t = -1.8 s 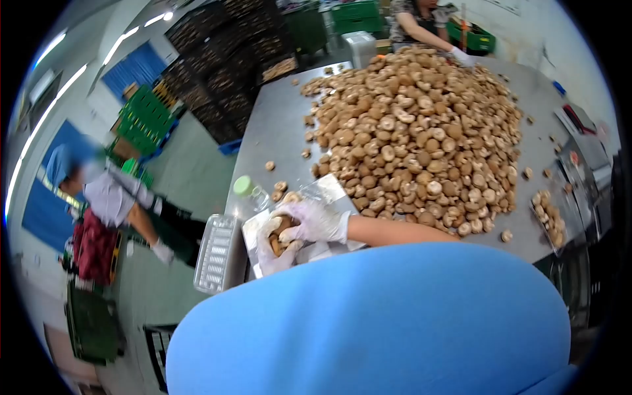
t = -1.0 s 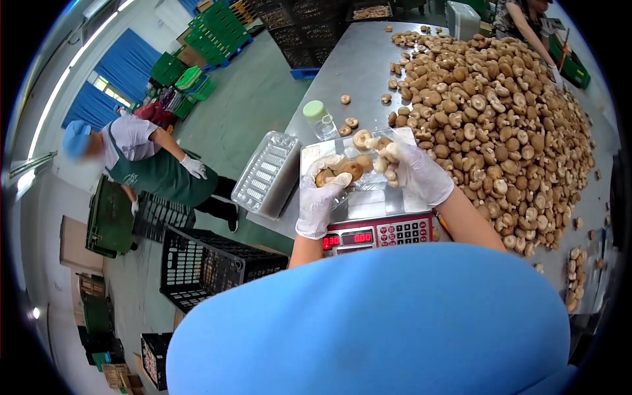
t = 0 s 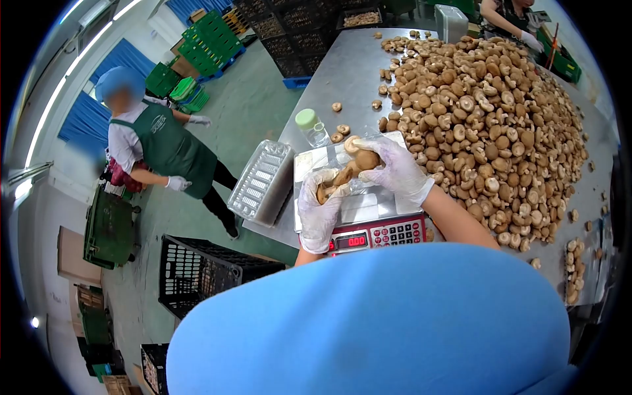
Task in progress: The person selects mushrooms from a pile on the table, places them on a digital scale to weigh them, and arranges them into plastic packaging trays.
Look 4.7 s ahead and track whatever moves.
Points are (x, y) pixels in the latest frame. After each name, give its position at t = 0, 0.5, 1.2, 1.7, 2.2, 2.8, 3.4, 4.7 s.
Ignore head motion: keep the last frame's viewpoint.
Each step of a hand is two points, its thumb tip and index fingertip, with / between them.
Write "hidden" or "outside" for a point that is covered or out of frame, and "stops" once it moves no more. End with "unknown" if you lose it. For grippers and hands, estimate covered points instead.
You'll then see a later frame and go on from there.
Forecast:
handful of shiitake mushrooms: (369, 161) (433, 170) (525, 275) hidden hidden hidden hidden hidden
handful of shiitake mushrooms: hidden hidden (499, 262) (495, 257) (487, 239) (498, 257) (474, 250) (365, 155)
small bunch of shiitake mushrooms: hidden hidden hidden hidden (455, 213) (455, 214) (456, 222) (334, 165)
left hand: (345, 188)/(332, 174) (350, 183)/(340, 172) (444, 267)/(461, 249) (458, 280)/(468, 279) (471, 235)/(462, 208) (468, 241)/(461, 222) (462, 232)/(458, 218) (346, 172)/(332, 136)
right hand: (362, 175)/(358, 143) (430, 175)/(425, 146) (537, 256)/(518, 270) (478, 273)/(487, 252) (473, 247)/(481, 231) (493, 259)/(502, 252) (468, 255)/(476, 246) (369, 153)/(367, 151)

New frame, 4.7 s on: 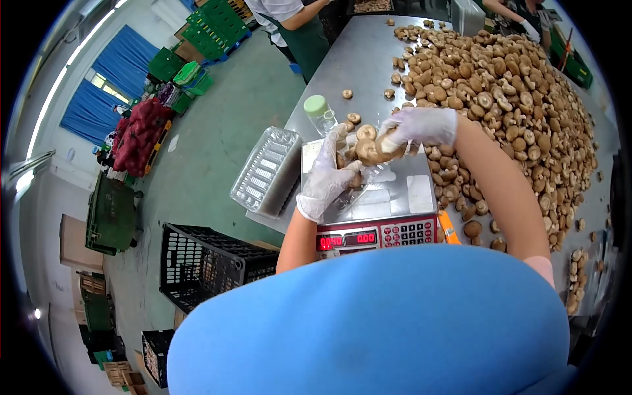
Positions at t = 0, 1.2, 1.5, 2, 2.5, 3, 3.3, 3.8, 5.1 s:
clear plastic tray of mushrooms: (363, 160) (361, 165) (374, 159) (374, 168) stops
handful of shiitake mushrooms: (380, 149) (350, 180) (368, 173) stops
handful of shiitake mushrooms: hidden hidden hidden (461, 174) (450, 182) (436, 184) (433, 181) (431, 177) (460, 179)
left hand: (358, 165)/(345, 126) (339, 187)/(341, 153) (369, 190)/(365, 151) (365, 192)/(349, 149) (363, 205)/(338, 164) (358, 210)/(334, 172) (359, 209)/(338, 170) (366, 212)/(348, 172) (368, 190)/(353, 158)
right hand: (385, 147)/(381, 145) (359, 182)/(346, 145) (408, 171)/(399, 145) (458, 186)/(456, 163) (450, 198)/(451, 177) (440, 202)/(427, 172) (439, 185)/(429, 177) (435, 186)/(427, 176) (468, 156)/(449, 162)

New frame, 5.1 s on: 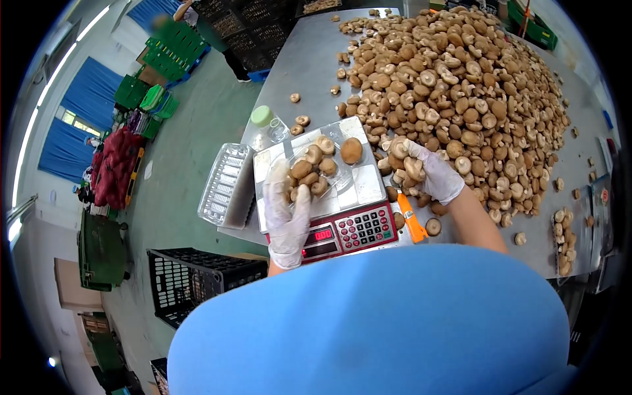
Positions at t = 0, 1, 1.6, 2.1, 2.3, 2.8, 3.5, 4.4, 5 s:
handful of shiitake mushrooms: (406, 162) (293, 186) (319, 173) (322, 169) (322, 169) (322, 169) (322, 169) (322, 169) hidden
small bunch of shiitake mushrooms: hidden hidden hidden hidden hidden hidden (384, 157) (390, 207) (341, 138)
left hand: (307, 190)/(287, 162) (293, 206)/(254, 181) (275, 203)/(260, 177) (279, 197)/(268, 181) (265, 185)/(264, 176) (277, 203)/(271, 192) (284, 208)/(278, 192) (387, 200)/(386, 168) (346, 130)/(345, 129)
right hand: (407, 138)/(389, 147) (294, 204)/(266, 181) (321, 193)/(311, 177) (335, 163)/(334, 150) (336, 161)/(335, 147) (419, 141)/(419, 134) (387, 164)/(386, 153) (385, 173)/(373, 194) (403, 169)/(407, 171)

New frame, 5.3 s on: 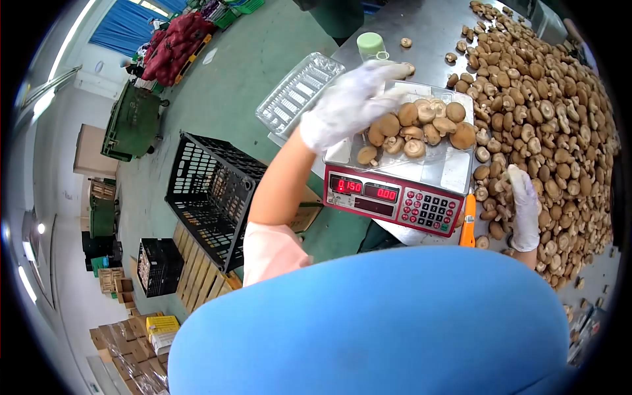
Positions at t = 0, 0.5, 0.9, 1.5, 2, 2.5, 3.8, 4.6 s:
brown shiitake mushroom: hidden (483, 132) (422, 127) (432, 136) (433, 136) (382, 133) (361, 133) (361, 133)
shiitake mushroom: hidden hidden hidden hidden hidden hidden (492, 170) (437, 133)
left hand: (406, 94)/(403, 71) (346, 127)/(347, 104) (354, 134)/(358, 110) (334, 134)/(332, 106) (347, 136)/(348, 109) (348, 135)/(355, 110) (347, 135)/(348, 122) (340, 141)/(333, 123)
right hand: (510, 173)/(502, 172) (477, 128)/(480, 125) (410, 140)/(409, 114) (488, 128)/(492, 115) (429, 148)/(429, 122) (380, 144)/(385, 117) (501, 164)/(490, 163) (441, 151)/(440, 140)

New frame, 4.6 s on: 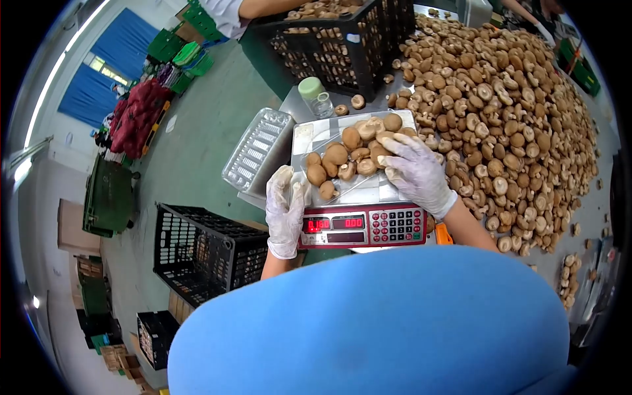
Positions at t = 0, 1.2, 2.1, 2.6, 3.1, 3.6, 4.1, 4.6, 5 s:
clear plastic tray of mushrooms: (357, 154) (360, 155) (373, 174) (503, 234) (540, 301) (556, 295) (567, 287) stops
handful of small mushrooms and stems: hidden hidden hidden hidden hidden hidden hidden (590, 268) (588, 239)
left hand: (298, 186)/(289, 171) (312, 183)/(299, 161) (335, 188)/(320, 158) (461, 213)/(470, 181) (548, 264)/(560, 254) (570, 264)/(579, 256) unknown
right hand: (390, 169)/(386, 159) (411, 129)/(408, 132) (427, 171)/(425, 177) (537, 275)/(530, 273) (533, 340)/(529, 341) (544, 330)/(542, 326) (567, 331)/(556, 335) (593, 265)/(595, 263) (587, 237)/(589, 236)

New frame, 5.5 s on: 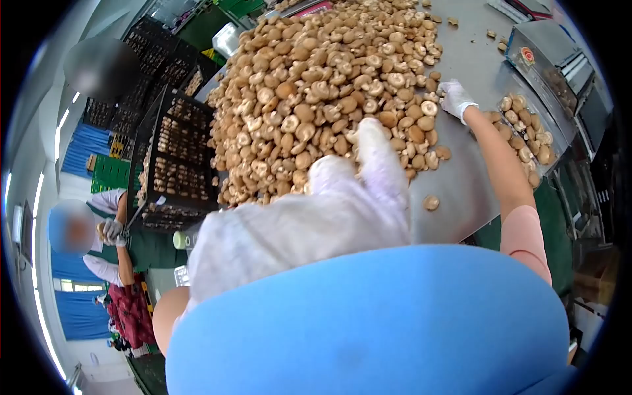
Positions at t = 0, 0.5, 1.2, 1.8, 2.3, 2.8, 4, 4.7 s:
empty clear plastic tray: hidden hidden (182, 306) (182, 306) (182, 306) (185, 285) (227, 266) (220, 268)
handful of small mushrooms and stems: (442, 94) (379, 148) (390, 203) hidden hidden hidden hidden hidden
handful of shiitake mushrooms: hidden hidden hidden hidden hidden (416, 199) (400, 209) (306, 236)
left hand: (384, 276)/(383, 247) (357, 318)/(355, 294) (336, 341)/(335, 322) (339, 343)/(342, 324) (163, 331)/(156, 320) (195, 296)/(194, 297) (230, 295)/(221, 287) (244, 287)/(237, 279)
right hand: (443, 100)/(441, 92) (387, 128)/(362, 126) (398, 184)/(378, 173) (458, 215)/(457, 210) (403, 192)/(406, 184) (417, 184)/(412, 180) (386, 223)/(394, 194) (300, 221)/(301, 224)

